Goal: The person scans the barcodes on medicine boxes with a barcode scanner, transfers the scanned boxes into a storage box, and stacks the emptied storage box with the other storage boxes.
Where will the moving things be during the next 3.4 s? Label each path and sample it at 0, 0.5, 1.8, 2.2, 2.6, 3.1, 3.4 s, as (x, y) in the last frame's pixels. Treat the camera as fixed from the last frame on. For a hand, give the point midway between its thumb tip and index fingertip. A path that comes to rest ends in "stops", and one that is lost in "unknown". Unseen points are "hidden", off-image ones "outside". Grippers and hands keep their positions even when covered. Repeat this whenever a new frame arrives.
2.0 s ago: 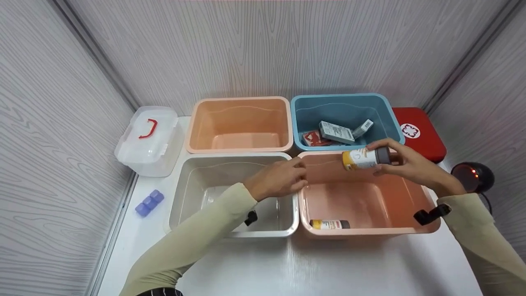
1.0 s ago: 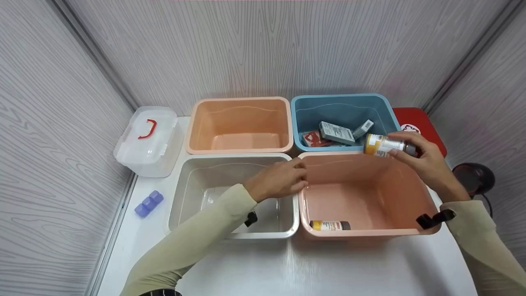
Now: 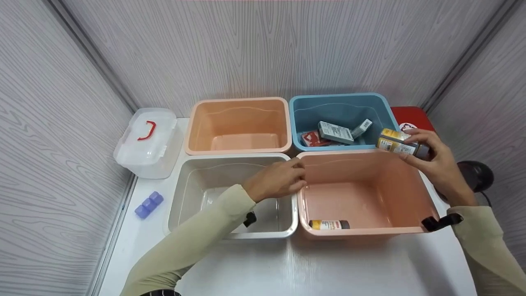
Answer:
medicine bottle with yellow-white label and gray cap: (404, 145) (411, 144) (445, 183) (446, 188) (459, 171) (426, 124) (380, 110)
right hand: (399, 144) (409, 140) (446, 179) (448, 185) (460, 167) (425, 119) (379, 105)

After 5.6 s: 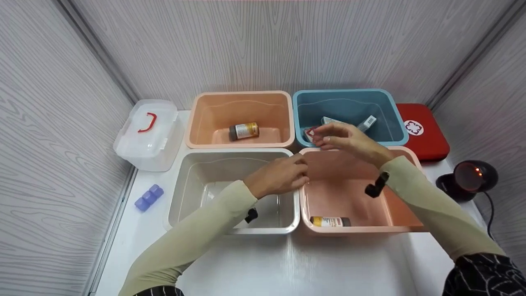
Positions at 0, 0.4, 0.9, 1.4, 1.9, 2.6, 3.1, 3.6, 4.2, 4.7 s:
medicine bottle with yellow-white label and gray cap: (330, 221) (330, 221) (330, 221) (330, 222) (337, 222) (370, 213) (366, 165) (381, 145) (394, 137) (430, 136)

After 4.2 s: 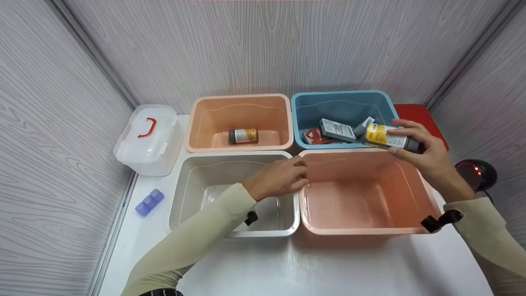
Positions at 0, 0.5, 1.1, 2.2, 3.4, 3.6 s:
medicine bottle with yellow-white label and gray cap: (392, 138) (427, 136) (461, 172) (463, 164) (322, 109) (308, 112)
right hand: (386, 137) (427, 135) (461, 168) (459, 159) (318, 104) (306, 105)

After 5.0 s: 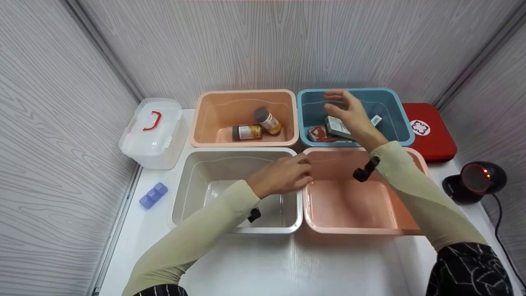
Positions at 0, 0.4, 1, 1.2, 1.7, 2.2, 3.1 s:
salmon-pink plastic storage box: (373, 193) (373, 193) (373, 193) (373, 193) (373, 193) (373, 193) (391, 180)

